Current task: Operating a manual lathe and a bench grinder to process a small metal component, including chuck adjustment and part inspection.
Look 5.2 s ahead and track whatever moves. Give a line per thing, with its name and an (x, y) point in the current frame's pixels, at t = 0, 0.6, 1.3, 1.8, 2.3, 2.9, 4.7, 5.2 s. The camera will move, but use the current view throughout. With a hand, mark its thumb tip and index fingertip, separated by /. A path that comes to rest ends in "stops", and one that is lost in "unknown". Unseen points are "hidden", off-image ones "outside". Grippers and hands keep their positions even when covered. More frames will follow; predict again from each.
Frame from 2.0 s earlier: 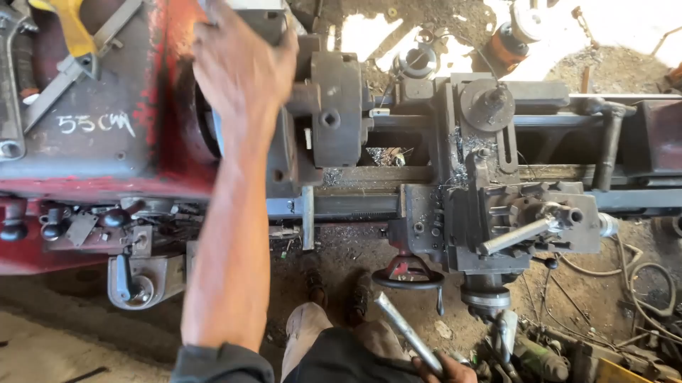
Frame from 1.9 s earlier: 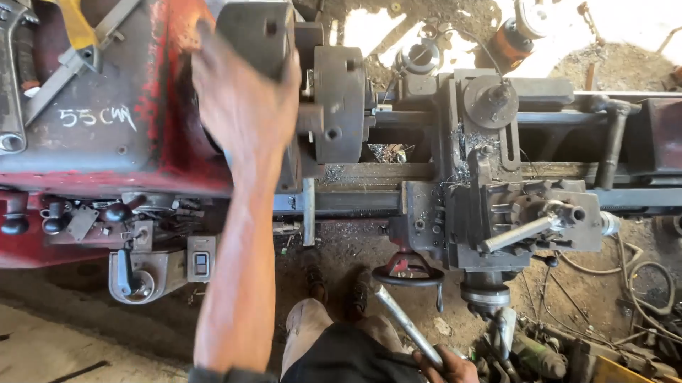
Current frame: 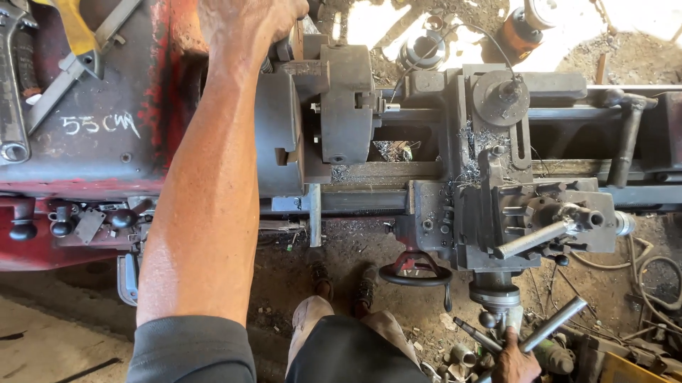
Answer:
long T-handle chuck key: (524, 343) (499, 346) (493, 343) (529, 366) (529, 366) (525, 367) hidden hidden
right hand: (511, 327)/(510, 340) (484, 327)/(479, 339) (485, 322)/(468, 331) (531, 340)/(527, 344) (527, 341)/(519, 350) (522, 343)/(530, 358) unknown

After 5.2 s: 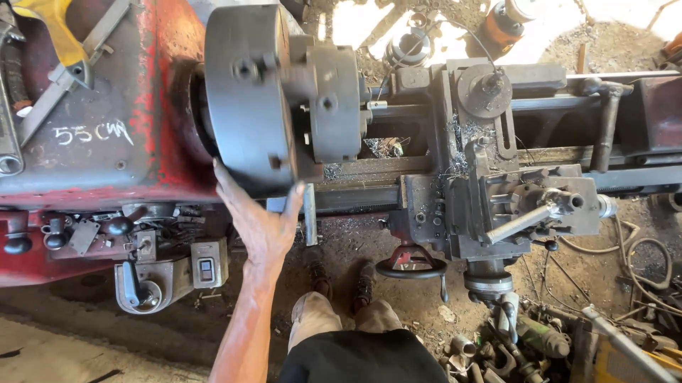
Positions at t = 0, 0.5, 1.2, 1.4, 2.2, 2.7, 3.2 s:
large round steel lathe chuck: (269, 101) (251, 98) (244, 125) stops
long T-handle chuck key: hidden hidden (161, 12) (193, 9) outside (202, 18) outside
left hand: (304, 177)/(209, 151) (280, 126)/(209, 72) outside (113, 183)/(77, 198) (140, 166)/(98, 205) (150, 165)/(101, 210) (164, 179)/(123, 221)

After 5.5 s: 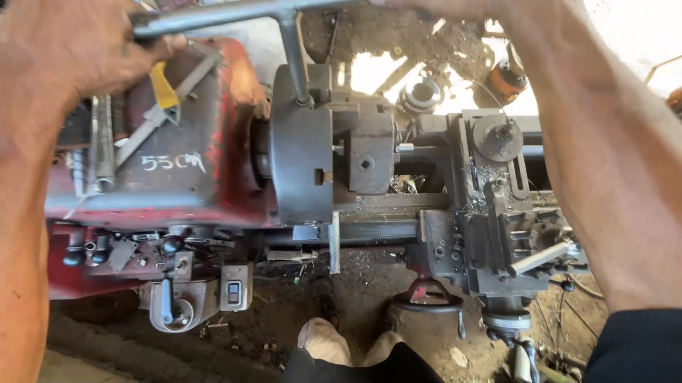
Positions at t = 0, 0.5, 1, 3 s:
long T-handle chuck key: (286, 13) (291, 41) (298, 79) (456, 362)

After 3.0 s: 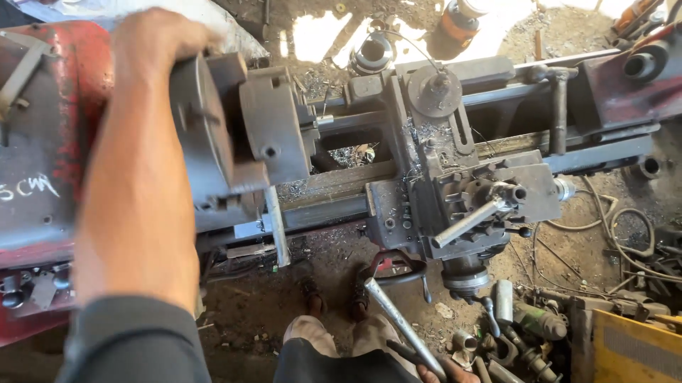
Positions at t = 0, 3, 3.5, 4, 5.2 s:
large round steel lathe chuck: (224, 128) (211, 133) stops
long T-handle chuck key: (410, 338) hidden hidden (425, 300) (430, 311)
blue-grey lathe switch lever: hidden (78, 354) (75, 350) (75, 350) (83, 335)
left hand: (223, 20)/(161, 24) (54, 327)/(28, 341) (182, 321)/(174, 308) (147, 366)/(143, 371) (91, 328)/(83, 343)

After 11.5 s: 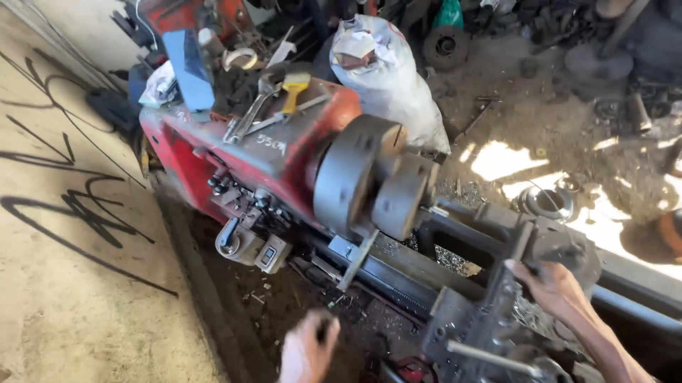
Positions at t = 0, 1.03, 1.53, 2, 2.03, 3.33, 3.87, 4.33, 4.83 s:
silver adjustable wrench: (254, 109) (403, 210) (494, 272) (497, 280) (499, 279) (503, 277) (500, 276) (480, 282) (483, 302)
right hand: (509, 261)/(516, 275) (548, 278)/(543, 281) (542, 281)/(536, 273) (539, 288)/(534, 270) (538, 289)/(532, 271) (536, 285)/(535, 280) (531, 283)/(530, 280) (536, 290)/(542, 276) (532, 295)/(524, 286)

